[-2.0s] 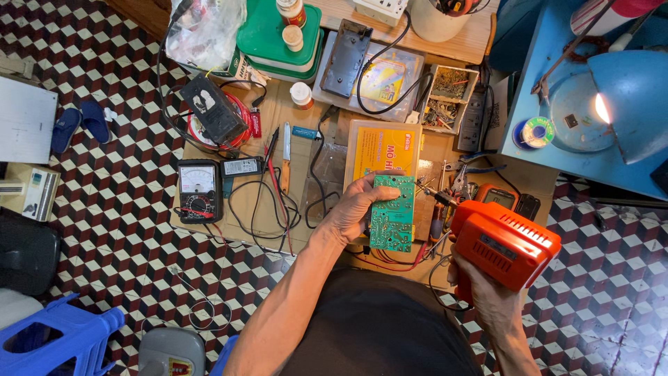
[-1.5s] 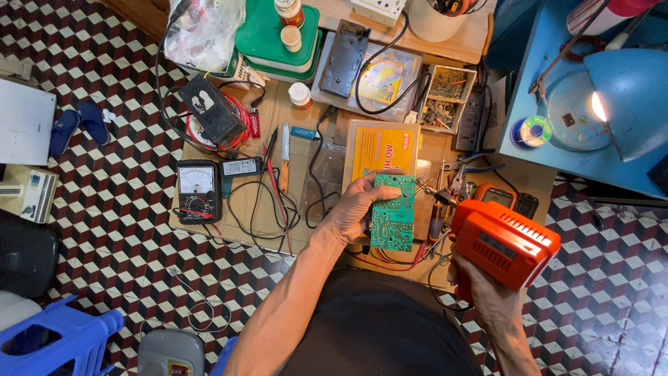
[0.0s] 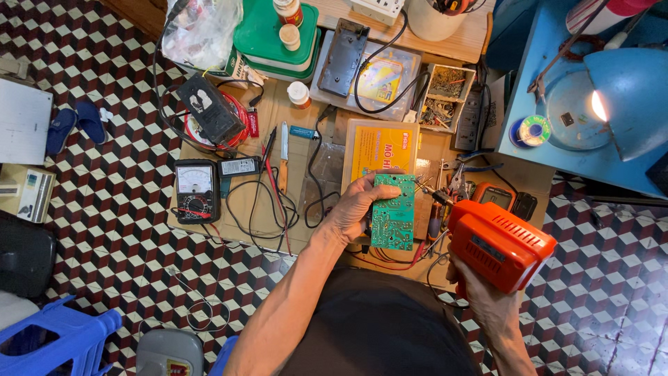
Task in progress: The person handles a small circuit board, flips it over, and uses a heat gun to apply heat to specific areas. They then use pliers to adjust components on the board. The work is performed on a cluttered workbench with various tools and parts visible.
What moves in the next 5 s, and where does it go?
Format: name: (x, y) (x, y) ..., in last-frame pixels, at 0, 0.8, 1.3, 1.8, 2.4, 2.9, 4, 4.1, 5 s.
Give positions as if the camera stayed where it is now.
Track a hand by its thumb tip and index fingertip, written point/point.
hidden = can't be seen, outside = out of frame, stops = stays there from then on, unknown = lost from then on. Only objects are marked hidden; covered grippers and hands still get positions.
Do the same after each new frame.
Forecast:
small green circuit board: (392, 212) (390, 208) (392, 200) (391, 203) (393, 204) (392, 201) (384, 200) (380, 201) (380, 204)
orange soldering gun: (498, 245) (485, 235) (484, 216) (496, 223) (495, 228) (498, 226) (582, 232) (570, 232) (548, 232)
left hand: (395, 191)/(402, 175) (391, 187)/(395, 170) (389, 181)/(392, 165) (389, 184)/(391, 167) (393, 184)/(395, 166) (391, 180)/(395, 165) (380, 178)/(387, 177) stops
right hand: (455, 254)/(459, 241) (447, 247)/(446, 248) (447, 231)/(445, 223) (454, 232)/(454, 221) (455, 239)/(454, 228) (457, 236)/(457, 225) (533, 222)/(533, 215) (524, 224)/(523, 218) (507, 224)/(508, 220)

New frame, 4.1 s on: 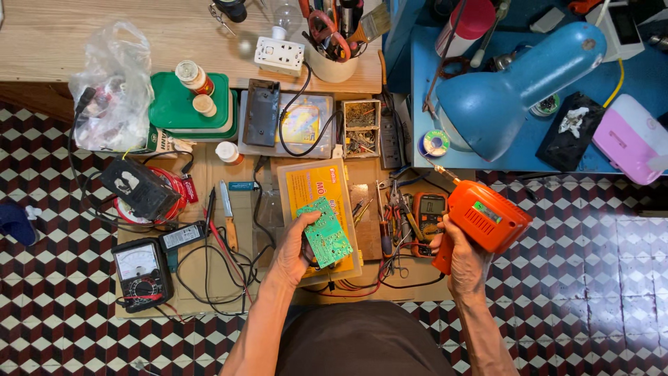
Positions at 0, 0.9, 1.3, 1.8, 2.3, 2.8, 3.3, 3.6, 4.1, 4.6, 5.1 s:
orange soldering gun: (485, 217) (471, 221) (471, 219) (473, 218) (472, 217) (473, 217) (437, 190) (392, 135) (385, 132) (384, 131) (395, 146)
right hand: (448, 220)/(448, 215) (438, 223)/(439, 219) (438, 221)/(437, 217) (438, 217)/(440, 213) (437, 217)/(440, 214) (438, 217)/(440, 215) (407, 198)/(408, 193) (370, 147)/(370, 153) (364, 142)/(363, 150) (363, 141)/(363, 150) (372, 153)/(374, 157)

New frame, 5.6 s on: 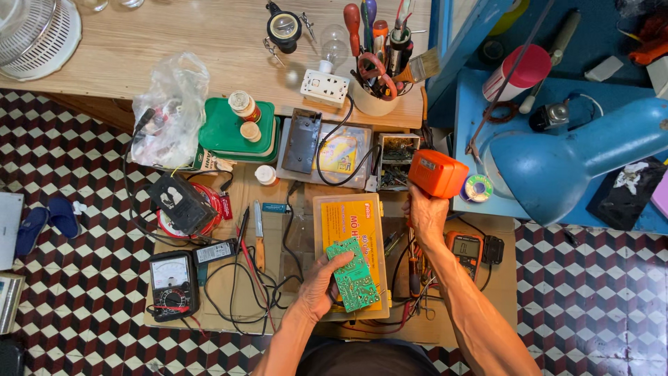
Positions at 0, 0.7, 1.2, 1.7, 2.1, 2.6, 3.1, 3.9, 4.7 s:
small green circuit board: (353, 274) (350, 275) (350, 271) (361, 264) (364, 269) (377, 265) stops
orange soldering gun: (436, 174) (439, 175) (442, 176) (460, 265) (462, 304) (470, 304) (468, 301) stops
left hand: (348, 256)/(355, 249) (344, 256)/(353, 246) (344, 252)/(353, 241) (353, 247)/(359, 239) (358, 249)/(372, 242) (372, 248)/(377, 239) stops
right hand: (411, 183)/(410, 189) (412, 185)/(415, 185) (414, 184)/(418, 185) (421, 276)/(421, 268) (422, 313)/(421, 300) (430, 311)/(430, 299) stops

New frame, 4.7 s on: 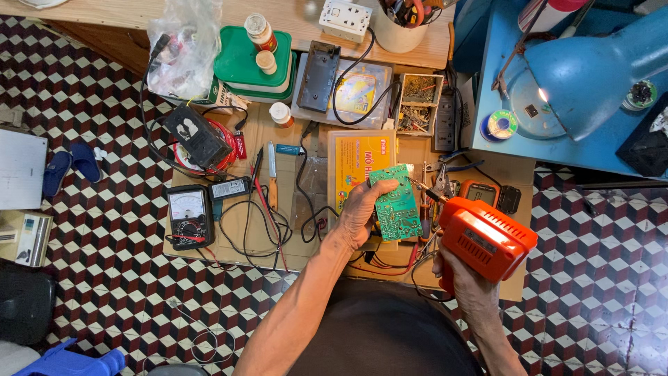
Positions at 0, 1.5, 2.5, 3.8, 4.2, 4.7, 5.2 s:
small green circuit board: (396, 203) (395, 202) (384, 181) (390, 186) (391, 191) (388, 194) (355, 200)
orange soldering gun: (485, 238) (481, 235) (471, 225) (472, 240) (473, 240) (472, 246) (500, 286)
left hand: (392, 184)/(398, 180) (394, 183)/(400, 181) (384, 162)/(390, 163) (398, 170)/(405, 164) (393, 172)/(399, 174) (391, 174)/(398, 178) (360, 178)/(373, 184)
right hand: (443, 250)/(442, 243) (441, 246)/(440, 238) (430, 221)/(434, 213) (429, 236)/(432, 231) (429, 237)/(432, 228) (428, 242)/(430, 235) (493, 300)/(522, 309)

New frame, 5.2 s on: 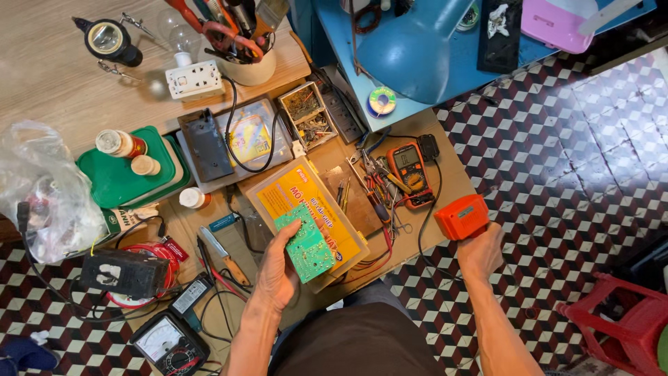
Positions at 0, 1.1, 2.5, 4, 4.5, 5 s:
small green circuit board: (305, 242) (321, 258) (322, 243) (282, 257) (294, 256) (295, 237)
orange soldering gun: (462, 217) (447, 211) stops
black cable with wire ends: hidden hidden hidden (335, 246) (336, 188) hidden
left hand: (296, 223)/(311, 216) (276, 246)/(301, 227) (310, 249)/(304, 227) (277, 267)/(267, 234) (275, 234)/(293, 224) (286, 216)/(287, 204)
right hand: (464, 232)/(488, 225) (325, 294)/(344, 241) (355, 264)/(327, 250) (350, 259)/(349, 248) (345, 179)/(338, 170) (342, 199)/(343, 185)

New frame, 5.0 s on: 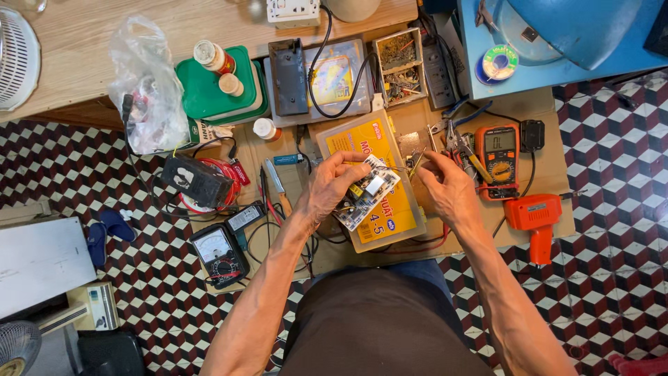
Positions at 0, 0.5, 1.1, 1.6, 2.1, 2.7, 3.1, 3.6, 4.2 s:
small green circuit board: (365, 192) (379, 192) (377, 194) (381, 188) (380, 187) (377, 192) (378, 168) (378, 161) (379, 160)
left hand: (365, 168)/(365, 157) (376, 164)/(378, 158) (371, 168)/(376, 162) (378, 177)/(379, 157) (382, 187)/(379, 162) (371, 165)/(374, 160) (388, 180)/(374, 148) (379, 175)/(372, 141) (388, 175)/(357, 133)
right hand: (423, 169)/(428, 154) (413, 188)/(403, 179) (411, 189)/(402, 182) (415, 189)/(408, 180) (413, 188)/(407, 180) (412, 190)/(401, 180) (409, 198)/(406, 178) (474, 177)/(474, 172) (458, 205)/(463, 203)

